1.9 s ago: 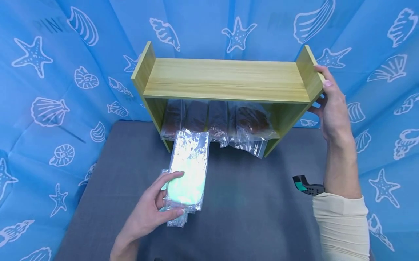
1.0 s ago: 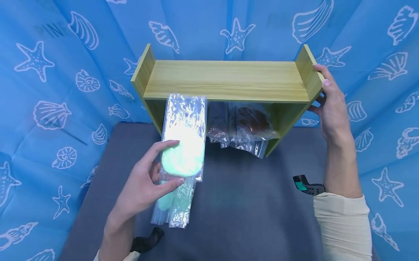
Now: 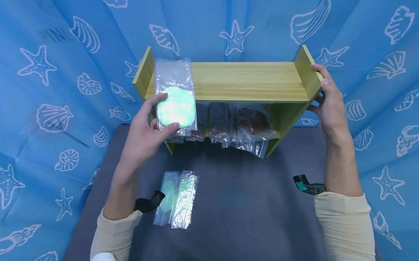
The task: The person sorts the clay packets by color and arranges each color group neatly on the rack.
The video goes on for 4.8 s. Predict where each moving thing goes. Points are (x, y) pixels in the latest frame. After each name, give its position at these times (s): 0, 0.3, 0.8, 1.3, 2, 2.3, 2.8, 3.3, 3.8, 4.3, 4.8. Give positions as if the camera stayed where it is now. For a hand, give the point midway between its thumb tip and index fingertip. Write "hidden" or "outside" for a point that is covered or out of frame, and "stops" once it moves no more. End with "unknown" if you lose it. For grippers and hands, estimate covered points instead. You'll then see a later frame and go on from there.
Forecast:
clear packet of round green clay: (175, 99) (174, 87) (179, 75) (179, 72) (179, 75) stops
left hand: (177, 110) (175, 96) (180, 79) (182, 76) (181, 78) (178, 79) (166, 88) (155, 121) (160, 143) (171, 167) (176, 183)

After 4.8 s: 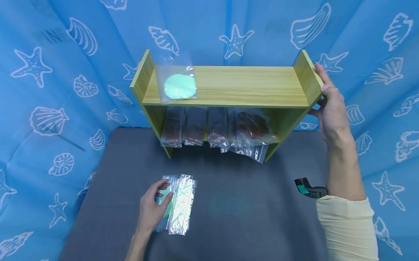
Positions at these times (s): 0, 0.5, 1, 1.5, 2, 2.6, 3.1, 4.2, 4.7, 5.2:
clear packet of oval green clay: (167, 202) (168, 201) (168, 202) (165, 201) (165, 199) (168, 200) (165, 199) (169, 187) (173, 180) (182, 172)
left hand: (174, 187) (180, 196) (180, 201) (168, 200) (169, 196) (172, 198) (172, 195) (170, 184) (174, 177) (183, 172)

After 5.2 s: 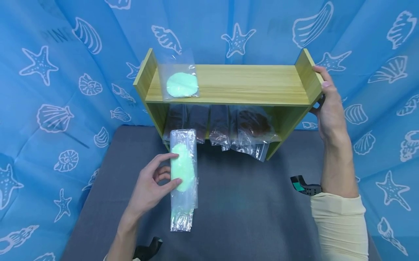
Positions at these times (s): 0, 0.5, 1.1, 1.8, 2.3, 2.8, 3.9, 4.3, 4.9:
clear packet of oval green clay: (183, 169) (202, 155) (210, 121) (218, 86) (223, 74) (223, 78) (222, 82) stops
left hand: (184, 169) (202, 154) (211, 121) (219, 86) (224, 73) (226, 76) (223, 67) (213, 78) (196, 107)

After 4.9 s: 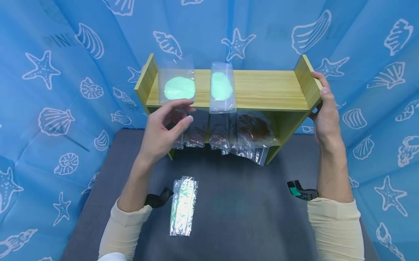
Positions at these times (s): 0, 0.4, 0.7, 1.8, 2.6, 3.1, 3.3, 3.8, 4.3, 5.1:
clear packet of rectangular green clay: (185, 206) (185, 206) (185, 206) (185, 206) (185, 206) (184, 206) (186, 205) (187, 204) (187, 204) (192, 198)
left hand: (196, 111) (192, 131) (190, 145) (180, 182) (179, 197) (184, 200) (188, 200) (191, 201) (190, 199) (197, 193)

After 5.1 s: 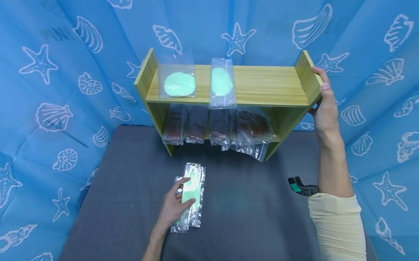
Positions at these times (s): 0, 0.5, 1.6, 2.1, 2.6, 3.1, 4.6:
clear packet of rectangular green clay: (192, 193) (199, 193) (210, 181) (216, 171) (231, 162) (244, 145) (254, 87)
left hand: (197, 190) (203, 190) (208, 177) (215, 169) (228, 157) (237, 138) (252, 81)

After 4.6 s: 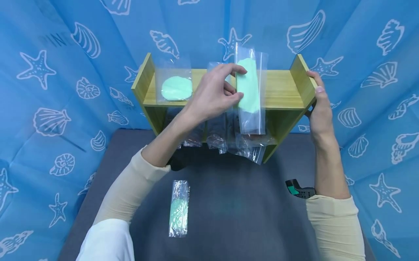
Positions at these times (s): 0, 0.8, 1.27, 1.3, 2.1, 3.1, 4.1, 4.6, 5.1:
left hand: (248, 85) (251, 80) (250, 82) (250, 82) (240, 70) (211, 101) (189, 143) (185, 161) (184, 176)

